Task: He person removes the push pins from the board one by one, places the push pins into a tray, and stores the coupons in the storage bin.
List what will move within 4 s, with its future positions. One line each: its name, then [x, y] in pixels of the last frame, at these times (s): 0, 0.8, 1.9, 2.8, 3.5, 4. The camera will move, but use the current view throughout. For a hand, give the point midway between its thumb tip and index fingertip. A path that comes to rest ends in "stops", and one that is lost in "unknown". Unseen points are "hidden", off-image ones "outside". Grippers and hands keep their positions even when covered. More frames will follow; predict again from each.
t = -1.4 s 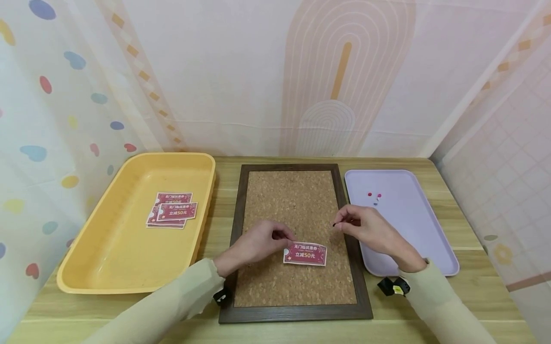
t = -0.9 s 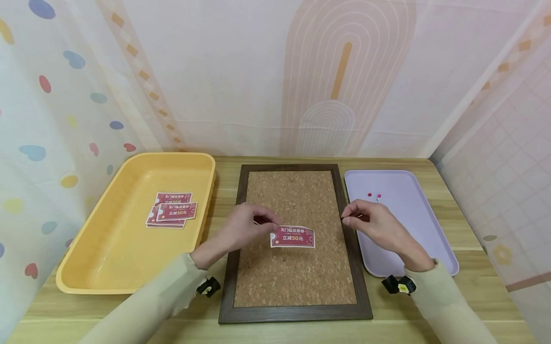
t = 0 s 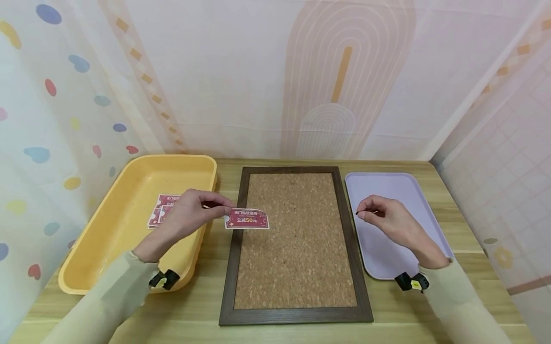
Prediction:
pink coupon: [247, 219] [217, 217] [180, 210] [179, 213] [176, 219] [177, 219]
black push pin: [356, 213] [369, 208] [375, 210] [375, 215] stops
left hand: [221, 209] [192, 208] [157, 201] [155, 206] [153, 212] [151, 208]
right hand: [345, 213] [356, 207] [362, 210] [364, 214] stops

